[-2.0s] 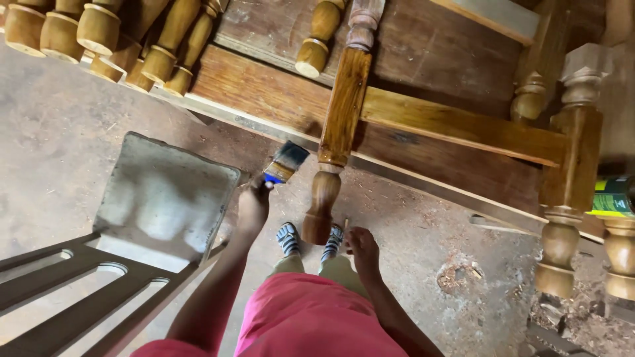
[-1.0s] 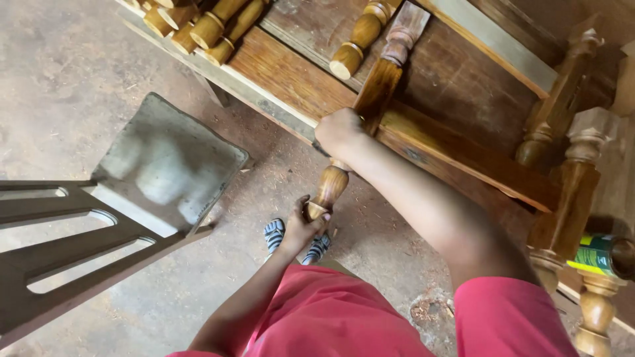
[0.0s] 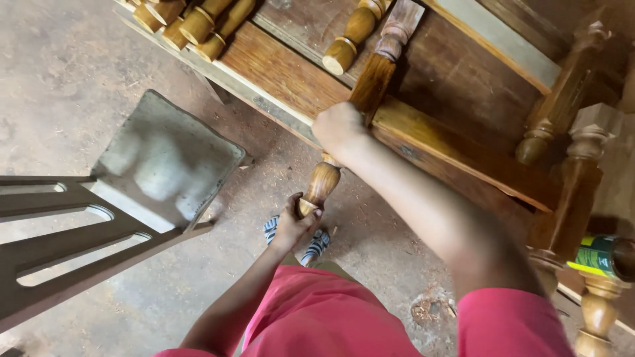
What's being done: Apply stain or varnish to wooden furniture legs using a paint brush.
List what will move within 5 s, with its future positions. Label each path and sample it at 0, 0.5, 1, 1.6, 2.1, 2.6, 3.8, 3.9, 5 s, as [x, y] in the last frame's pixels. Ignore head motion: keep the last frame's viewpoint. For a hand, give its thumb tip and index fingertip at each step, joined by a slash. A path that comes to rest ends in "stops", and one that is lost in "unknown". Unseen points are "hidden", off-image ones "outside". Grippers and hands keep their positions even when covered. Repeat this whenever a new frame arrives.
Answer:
blue-handled paint brush: [336, 149] [364, 161] [365, 181] [357, 181] [347, 193] [367, 190] [363, 196] [365, 194] [329, 152]
left hand: [322, 213]/[303, 195] [325, 213]/[306, 195] [321, 211]/[302, 195] [317, 215]/[298, 204] [305, 220]/[285, 208] [307, 221]/[288, 206] [307, 229]/[292, 203] [304, 227]/[293, 204] [297, 221]/[294, 208]
right hand: [334, 129]/[338, 136] [381, 164]/[378, 167] [374, 195]/[378, 187] [370, 197]/[371, 190] [355, 206]/[357, 198] [378, 208]/[381, 199] [372, 211]/[375, 205] [371, 218]/[374, 211] [331, 155]/[335, 145]

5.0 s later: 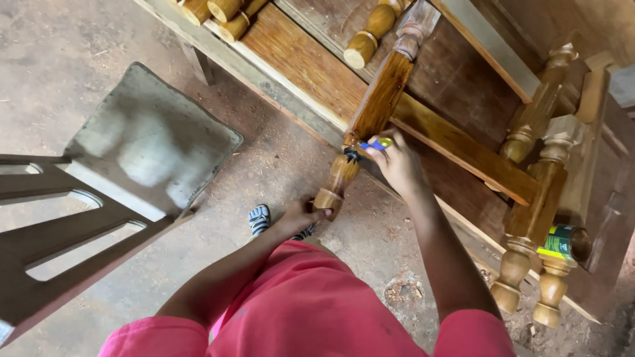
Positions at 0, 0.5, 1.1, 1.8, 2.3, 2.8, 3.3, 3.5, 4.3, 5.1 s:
blue-handled paint brush: [367, 147] [361, 128] [364, 135] [306, 123] [310, 130] [338, 122] [346, 118] [388, 140] [404, 152] [351, 153]
right hand: [370, 150]/[373, 141] [358, 128]/[361, 120] [361, 139]/[364, 131] [311, 135]/[315, 128] [311, 140]/[315, 130] [339, 133]/[349, 132] [346, 127]/[352, 128] [388, 145]/[389, 139] [402, 152]/[405, 148] [350, 149]/[354, 144]

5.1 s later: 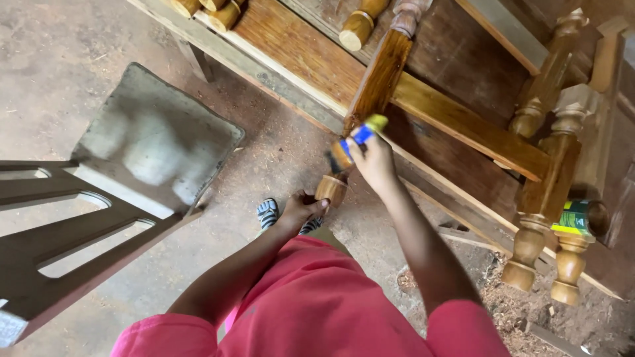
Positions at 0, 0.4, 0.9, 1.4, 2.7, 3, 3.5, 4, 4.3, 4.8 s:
blue-handled paint brush: [351, 144] [328, 128] [343, 134] [387, 173] [363, 177] [358, 171] [387, 163] [283, 134] [280, 177] [286, 176]
right hand: [350, 140]/[354, 135] [320, 135]/[331, 130] [339, 133]/[343, 130] [398, 170]/[403, 168] [369, 180]/[370, 179] [361, 172]/[364, 174] [393, 165]/[400, 164] [287, 134]/[292, 138] [286, 170]/[291, 172] [295, 167]/[296, 170]

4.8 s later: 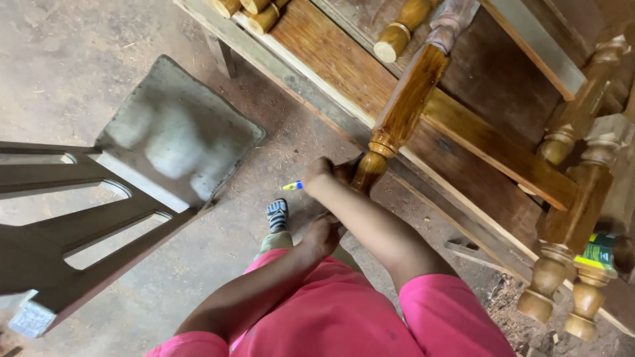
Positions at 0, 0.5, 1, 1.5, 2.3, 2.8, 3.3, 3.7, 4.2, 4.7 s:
blue-handled paint brush: [308, 183] [326, 170] [408, 195] [382, 180] [420, 200] [403, 204] [381, 211] [388, 220] [380, 222] [392, 224]
left hand: [344, 217]/[344, 206] [341, 218]/[341, 212] [338, 215]/[336, 214] [335, 213]/[335, 209] [326, 207]/[325, 205] [299, 199]/[312, 203] [302, 201]/[323, 203] [293, 205]/[320, 200] [290, 210]/[315, 204] [281, 202]/[309, 202]
right hand: [317, 175]/[318, 178] [334, 174]/[327, 173] [422, 199]/[422, 205] [394, 186]/[392, 187] [438, 205]/[441, 207] [415, 207]/[414, 209] [393, 210]/[397, 213] [403, 221]/[407, 222] [394, 221]/[397, 223] [391, 228]/[402, 230]

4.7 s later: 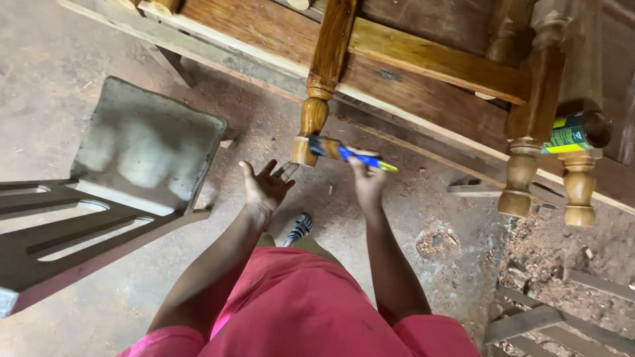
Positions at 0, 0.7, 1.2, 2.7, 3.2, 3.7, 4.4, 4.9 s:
blue-handled paint brush: [345, 153] [349, 143] [267, 174] [281, 141] [278, 137] [276, 143] [257, 118] [264, 137]
left hand: [236, 161]/[271, 162] [254, 153]/[272, 158] [271, 195]/[270, 180] [289, 145]/[288, 142] [275, 145]/[278, 134] [273, 154]/[276, 145] [256, 111]/[252, 111] [263, 131]/[259, 130]
right hand: [346, 157]/[357, 155] [357, 146]/[367, 146] [265, 176]/[271, 174] [344, 176]/[309, 158] [345, 175]/[310, 158] [343, 176]/[310, 159] [350, 176]/[321, 168] [347, 164]/[318, 164]

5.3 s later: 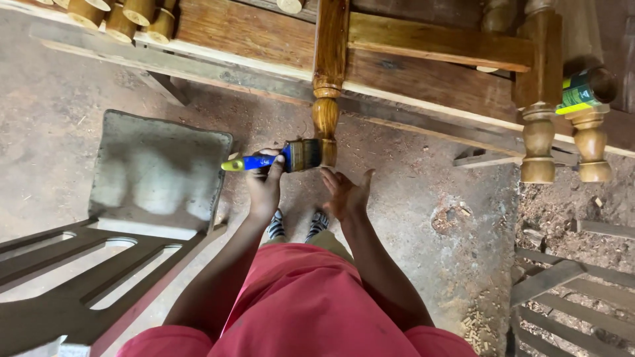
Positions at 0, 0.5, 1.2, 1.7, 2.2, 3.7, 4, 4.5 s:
blue-handled paint brush: [281, 159] [264, 152] [287, 146] [282, 149] [331, 176] [320, 163] [335, 163] [356, 162]
left hand: [282, 154]/[278, 153] [272, 149]/[269, 149] [291, 142]/[286, 139] [281, 143]/[278, 144] [329, 186]/[333, 187] [329, 196]/[314, 169] [327, 195]/[313, 167] [323, 194]/[319, 173]
right hand: [376, 167]/[334, 168] [370, 172]/[334, 167] [369, 176]/[332, 168] [374, 176]/[339, 174] [347, 183]/[323, 184] [325, 165]/[325, 160] [342, 166]/[341, 162] [365, 169]/[368, 162]

